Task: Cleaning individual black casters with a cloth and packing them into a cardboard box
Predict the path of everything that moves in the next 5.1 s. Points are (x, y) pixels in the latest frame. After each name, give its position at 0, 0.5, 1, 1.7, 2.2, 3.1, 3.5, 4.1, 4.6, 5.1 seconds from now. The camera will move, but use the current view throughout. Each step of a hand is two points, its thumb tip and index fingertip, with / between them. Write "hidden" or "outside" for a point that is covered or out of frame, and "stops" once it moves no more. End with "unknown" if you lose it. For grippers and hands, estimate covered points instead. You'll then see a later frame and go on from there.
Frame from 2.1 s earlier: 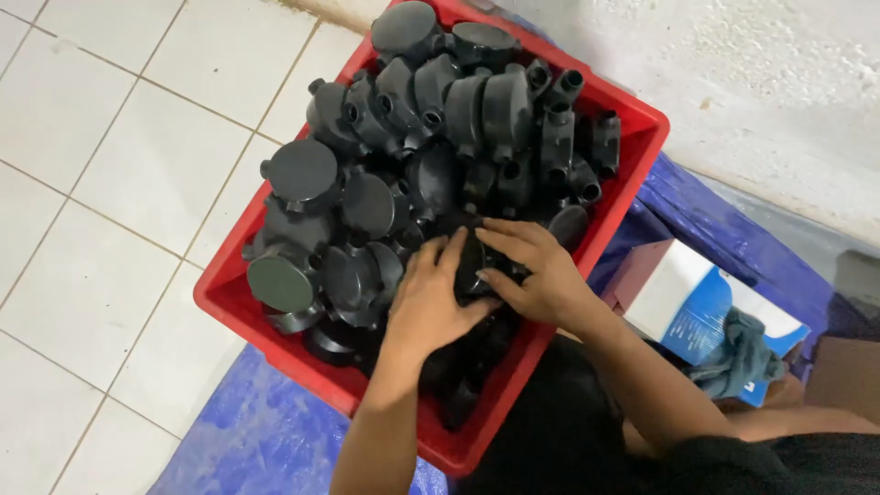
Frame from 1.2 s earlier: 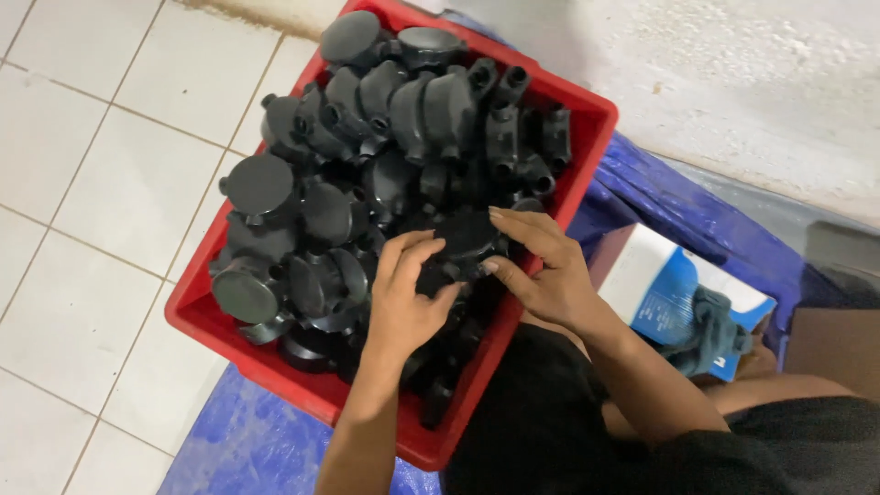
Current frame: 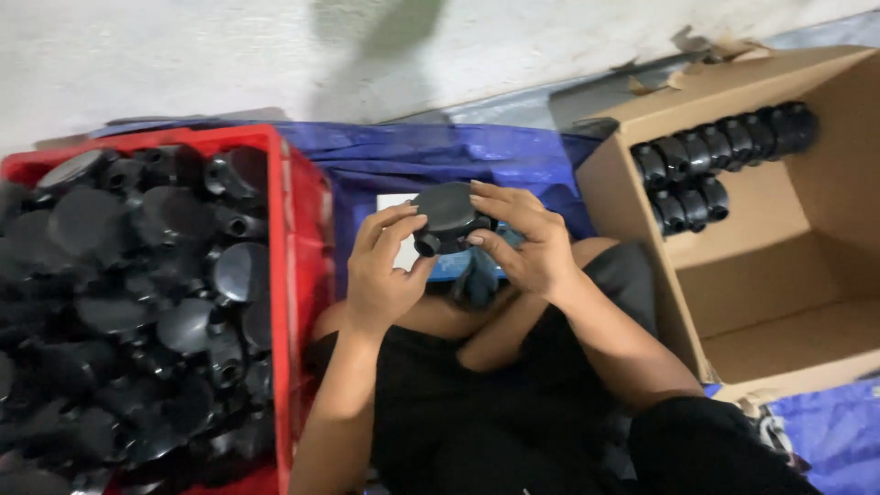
black round plastic caster: (448, 216) (452, 222) (444, 232) (444, 243) stops
dark teal cloth: (478, 276) (478, 276) (474, 280) (465, 257) (461, 268) (474, 268) (471, 263) (473, 277) stops
white and blue small carton: (429, 239) (429, 239) (429, 239) (429, 239) (429, 239) (429, 239) (451, 233) (454, 236) (452, 230) (452, 228)
left hand: (435, 239)/(422, 220) (442, 246)/(429, 211) (457, 262)/(417, 207) (455, 269)/(441, 209) (450, 262)/(433, 204) (461, 269)/(436, 210) (455, 272)/(430, 213) (452, 278)/(438, 217) (465, 277)/(439, 213) (465, 268)/(436, 210)
right hand: (468, 234)/(473, 200) (471, 241)/(474, 215) (472, 249)/(464, 228) (456, 243)/(456, 234) (447, 251)/(440, 244) (458, 229)/(454, 216) (452, 237)/(448, 218) (458, 234)/(459, 219) (456, 234)/(456, 227) (456, 223)/(458, 216)

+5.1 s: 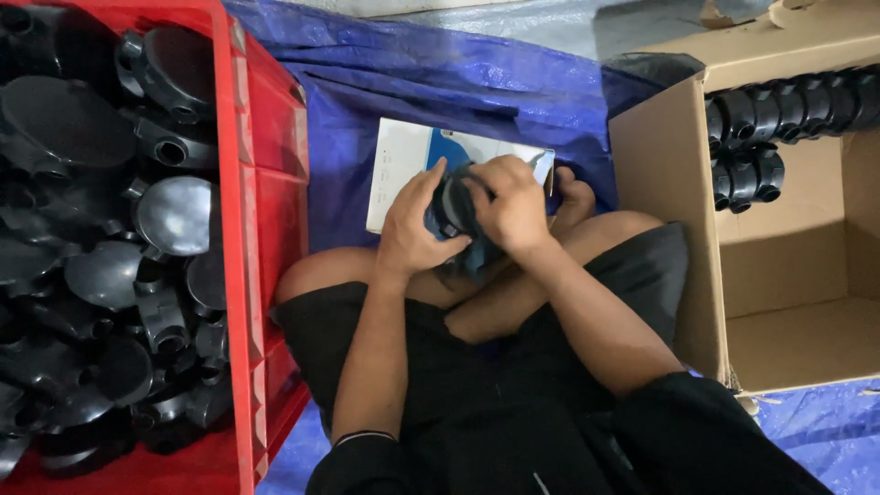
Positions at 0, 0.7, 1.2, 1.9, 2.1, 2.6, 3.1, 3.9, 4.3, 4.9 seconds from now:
right hand: (466, 178)/(470, 169) (465, 221)/(456, 213) (469, 231)/(463, 227) (497, 209)/(503, 207) (474, 185)/(472, 180) (477, 183)/(474, 177) (485, 192)/(482, 192) (473, 212)/(475, 213) (461, 202)/(460, 195) (490, 192)/(492, 186)

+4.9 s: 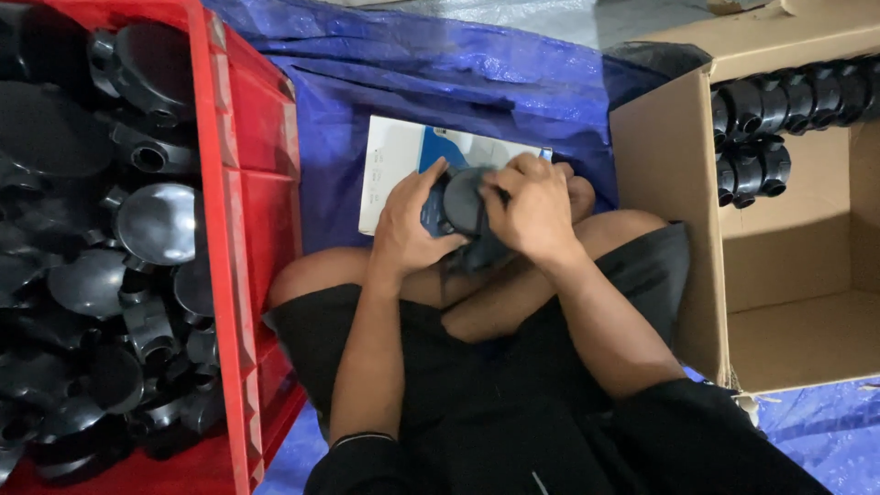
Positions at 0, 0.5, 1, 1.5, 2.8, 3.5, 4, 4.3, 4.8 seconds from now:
dark teal cloth: (485, 243) (487, 241) (482, 242) (482, 242) (461, 236) (459, 237) (472, 255) (467, 245) (466, 249)
left hand: (460, 237)/(442, 157) (467, 238)/(441, 162) (470, 245)/(436, 156) (477, 246)/(433, 158) (459, 227)/(432, 158) (448, 227)/(425, 156) (469, 236)/(428, 155) (458, 236)/(425, 154) (456, 232)/(429, 153)
right hand: (486, 192)/(488, 185) (481, 198)/(482, 191) (470, 205)/(470, 199) (478, 191)/(475, 187) (440, 213)/(435, 205) (431, 218)/(430, 201) (488, 208)/(497, 208) (444, 200)/(439, 175) (452, 204)/(444, 177)

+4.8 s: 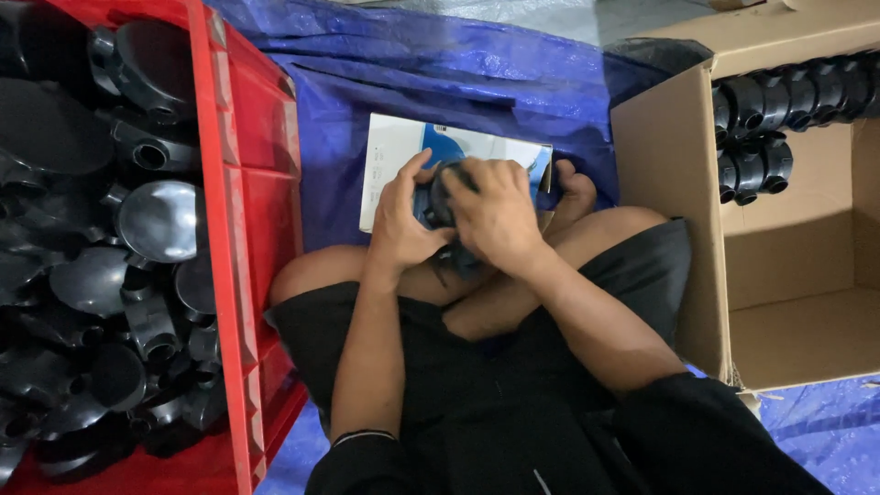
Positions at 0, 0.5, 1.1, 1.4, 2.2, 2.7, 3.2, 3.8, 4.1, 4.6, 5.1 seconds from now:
black round plastic caster: (451, 197) (453, 197) (449, 188) (450, 187) (451, 190) (456, 193) (459, 193) (458, 193) (457, 188) (458, 178) (459, 174)
dark teal cloth: (466, 246) (476, 244) (472, 244) (473, 242) (472, 244) (472, 248) (478, 247) (475, 243) (473, 239) (473, 233) (477, 223)
left hand: (456, 229)/(429, 150) (474, 236)/(437, 153) (472, 217)/(424, 163) (463, 226)/(430, 149) (468, 223)/(438, 153) (461, 227)/(436, 157) (473, 237)/(441, 160) (469, 236)/(443, 161) (455, 214)/(446, 162) (460, 196)/(459, 174) (466, 193)/(439, 160)
right hand: (453, 201)/(444, 174) (471, 183)/(466, 177) (461, 215)/(461, 205) (474, 192)/(470, 181) (481, 202)/(484, 193) (463, 212)/(461, 205) (475, 196)/(477, 195) (470, 185)/(470, 168) (479, 182)/(480, 167) (481, 184)/(483, 171) (468, 195)/(474, 175)

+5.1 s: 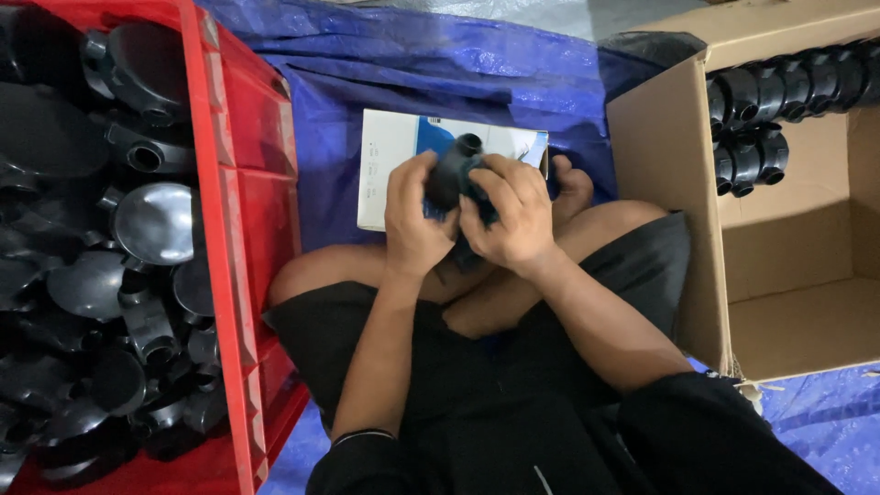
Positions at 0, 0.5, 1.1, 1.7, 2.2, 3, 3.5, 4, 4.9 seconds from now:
black round plastic caster: (454, 172) (461, 188) (456, 186) (445, 188) (442, 183) (440, 184) (439, 192) (444, 195) (454, 173)
dark teal cloth: (473, 220) (472, 231) (470, 228) (462, 225) (459, 228) (455, 229) (460, 224) (452, 240) (466, 223)
left hand: (462, 190)/(433, 158) (459, 204)/(455, 165) (451, 195)/(449, 157) (456, 200)/(438, 167) (443, 191)/(434, 158) (444, 195)/(439, 155) (454, 202)/(431, 149) (459, 208)/(444, 172) (455, 191)/(441, 150)
right hand: (464, 193)/(469, 172) (487, 173)/(477, 154) (478, 175)/(479, 149) (437, 223)/(448, 169) (461, 194)/(477, 149) (449, 207)/(474, 152) (438, 220)/(453, 165) (446, 214)/(445, 164) (471, 178)/(480, 150)

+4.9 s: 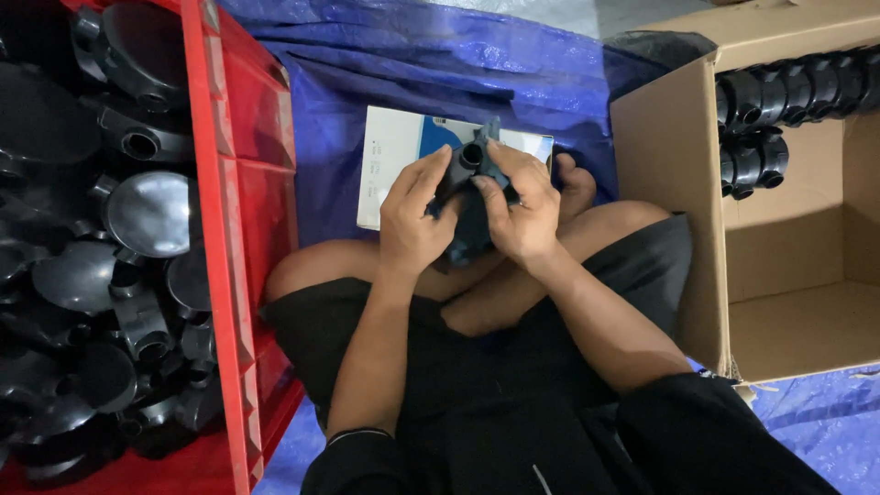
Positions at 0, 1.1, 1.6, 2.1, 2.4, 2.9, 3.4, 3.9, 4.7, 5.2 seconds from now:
black round plastic caster: (462, 169) (472, 174) (454, 181) (464, 176) (463, 201) (466, 207) (456, 192) (448, 201) (452, 184) (457, 171)
dark teal cloth: (473, 220) (475, 229) (472, 224) (472, 222) (470, 237) (468, 241) (471, 231) stops
left hand: (463, 187)/(451, 145) (471, 190)/(467, 165) (452, 197)/(438, 159) (446, 196)/(435, 150) (445, 207)/(443, 159) (455, 211)/(457, 165) (456, 208)/(442, 167) (461, 215)/(454, 175) (465, 203)/(432, 151) (456, 193)/(435, 151)
right hand: (479, 174)/(490, 146) (476, 180)/(475, 171) (499, 172)/(487, 169) (498, 171)/(492, 157) (486, 182)/(475, 171) (475, 186)/(468, 180) (497, 175)/(482, 164) (478, 186)/(472, 178) (489, 176)/(488, 155) (484, 173)/(493, 151)

